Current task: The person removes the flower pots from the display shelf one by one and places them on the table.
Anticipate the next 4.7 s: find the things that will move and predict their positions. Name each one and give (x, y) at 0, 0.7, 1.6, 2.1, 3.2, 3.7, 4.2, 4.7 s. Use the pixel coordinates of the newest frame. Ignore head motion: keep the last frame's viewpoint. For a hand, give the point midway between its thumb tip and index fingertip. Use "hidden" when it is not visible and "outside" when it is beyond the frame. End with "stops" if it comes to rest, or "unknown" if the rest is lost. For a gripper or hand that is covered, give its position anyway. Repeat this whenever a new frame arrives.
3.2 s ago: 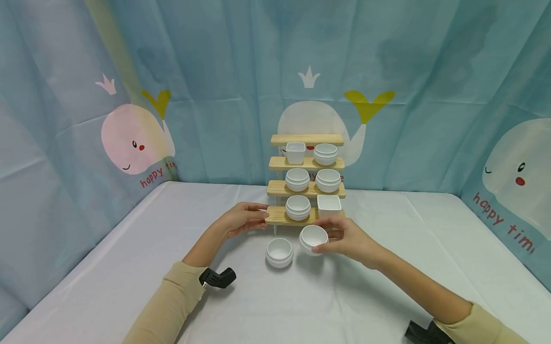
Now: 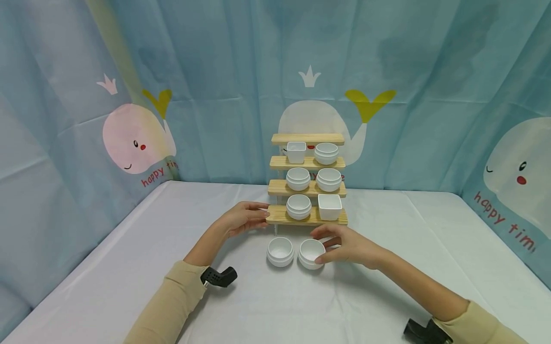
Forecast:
right hand: (309, 250) (314, 242) (325, 224) (327, 208) (318, 174) (317, 164) (312, 155) unknown

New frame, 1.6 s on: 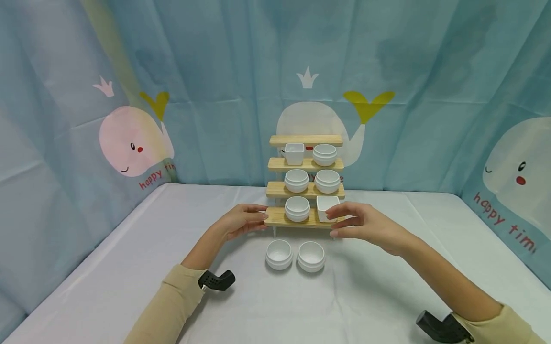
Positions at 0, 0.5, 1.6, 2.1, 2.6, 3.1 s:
right hand: (324, 226) (325, 210) (316, 176) (315, 165) (310, 156) unknown

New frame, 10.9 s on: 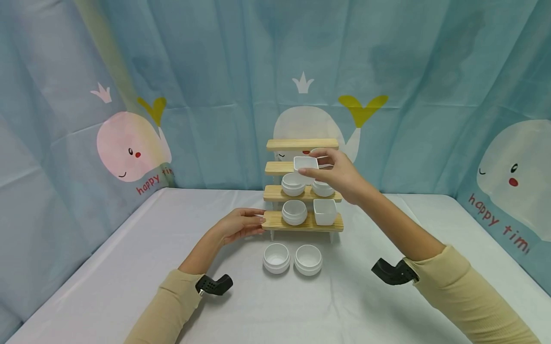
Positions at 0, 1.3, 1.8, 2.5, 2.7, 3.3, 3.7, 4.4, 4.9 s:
square white flower pot: (306, 169) (317, 196) (325, 207) (335, 220) (337, 224) (339, 231) (339, 237) (340, 246) (339, 251)
right hand: (300, 163) (311, 191) (320, 201) (329, 214) (330, 219) (333, 228) (334, 235) (335, 244) (334, 250)

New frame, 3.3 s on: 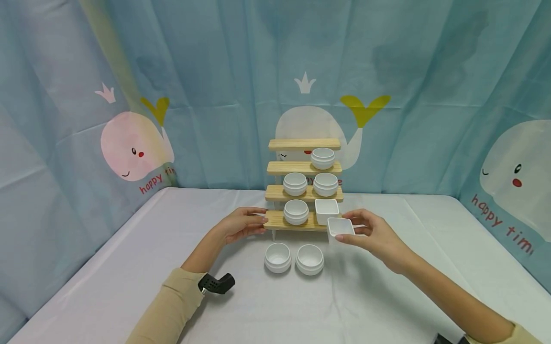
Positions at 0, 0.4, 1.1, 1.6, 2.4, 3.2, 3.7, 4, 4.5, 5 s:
square white flower pot: (340, 231) (341, 237) (341, 246) (341, 251) (340, 258) stops
right hand: (334, 228) (336, 235) (336, 244) (336, 249) (337, 257) (337, 261) (338, 255) (342, 247) (344, 235) (342, 221)

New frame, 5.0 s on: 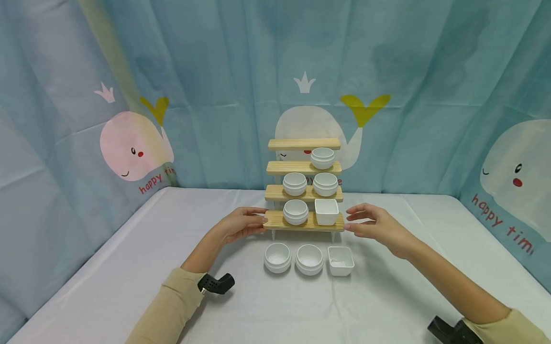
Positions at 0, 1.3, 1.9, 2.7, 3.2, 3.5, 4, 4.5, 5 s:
right hand: (341, 221) (341, 193) (339, 180) (336, 169) (335, 164) (335, 161) (331, 157) (329, 156) (325, 155)

